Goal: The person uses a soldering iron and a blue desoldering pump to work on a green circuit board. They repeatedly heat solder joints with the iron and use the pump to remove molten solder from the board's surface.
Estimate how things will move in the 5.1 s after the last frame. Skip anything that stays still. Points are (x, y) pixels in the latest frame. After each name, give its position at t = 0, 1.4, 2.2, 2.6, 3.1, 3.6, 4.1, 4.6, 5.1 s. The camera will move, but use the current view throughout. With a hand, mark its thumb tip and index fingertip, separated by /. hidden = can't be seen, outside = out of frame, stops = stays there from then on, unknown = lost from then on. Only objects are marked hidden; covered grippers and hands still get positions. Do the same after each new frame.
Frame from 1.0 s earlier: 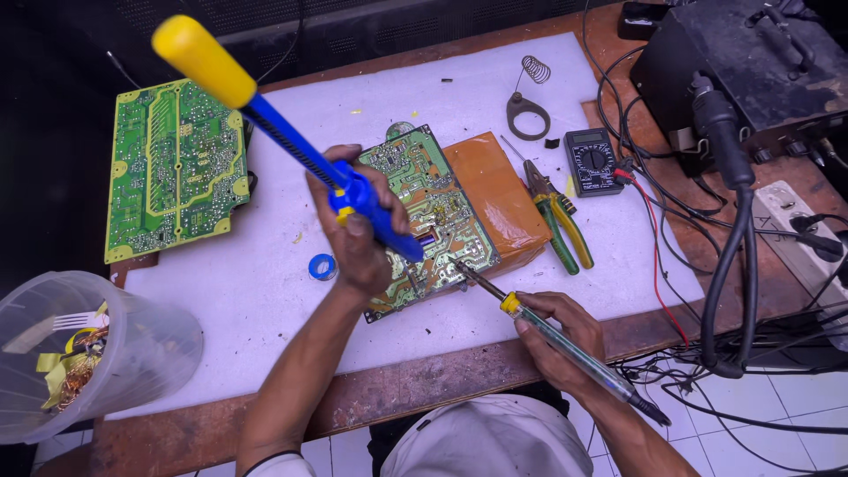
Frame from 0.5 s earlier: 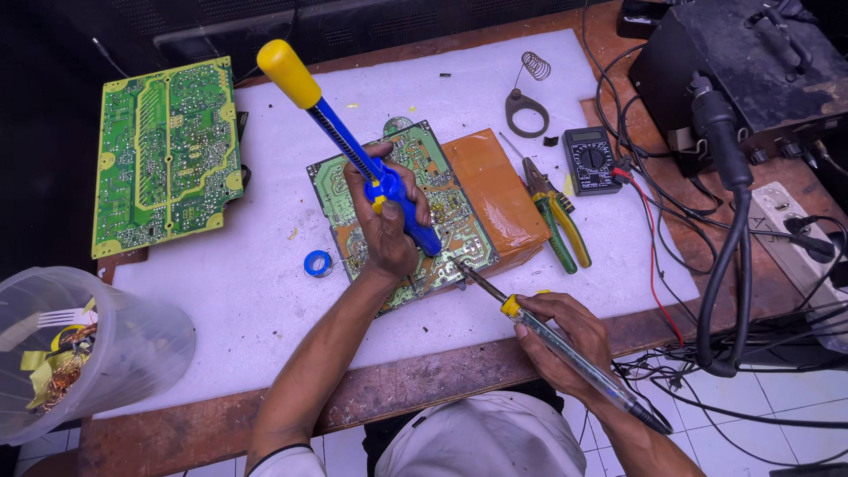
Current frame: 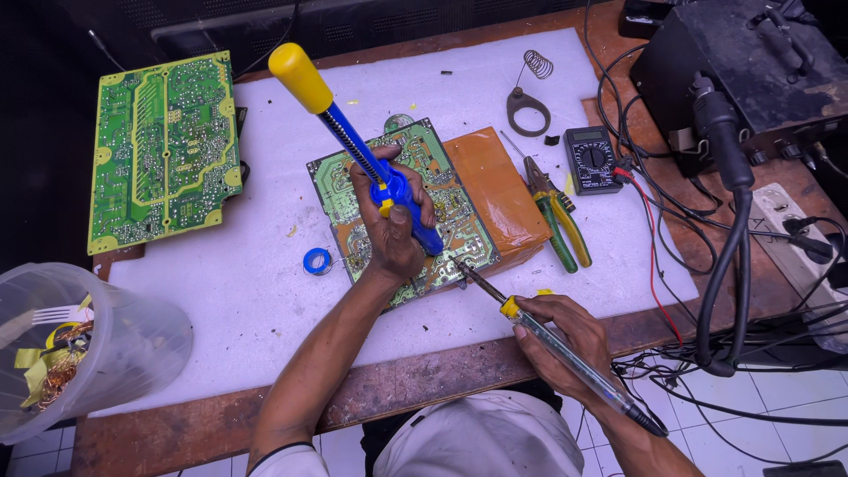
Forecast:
blue and yellow desoldering pump: (382, 180) (432, 250) (444, 338) (476, 331) (433, 225) (368, 164) (389, 163) stops
soldering iron with clear handle: (549, 339) (616, 361) (591, 327) (576, 305) (657, 277) (550, 319) (546, 319) (543, 320) (535, 326)
left hand: (399, 204)/(396, 158) (463, 281)/(458, 228) (440, 319)/(467, 307) (516, 319)/(536, 314) (441, 231)/(429, 202) (378, 190)/(369, 136) (401, 186)/(393, 137) (409, 191)/(400, 139) (409, 191)/(400, 139)
right hand: (518, 328)/(519, 300) (584, 346)/(588, 322) (580, 330)/(571, 288) (572, 307)/(563, 264) (640, 271)/(646, 245) (514, 300)/(515, 279) (515, 302)/(515, 281) (512, 304)/(513, 284) (508, 312)/(509, 288)

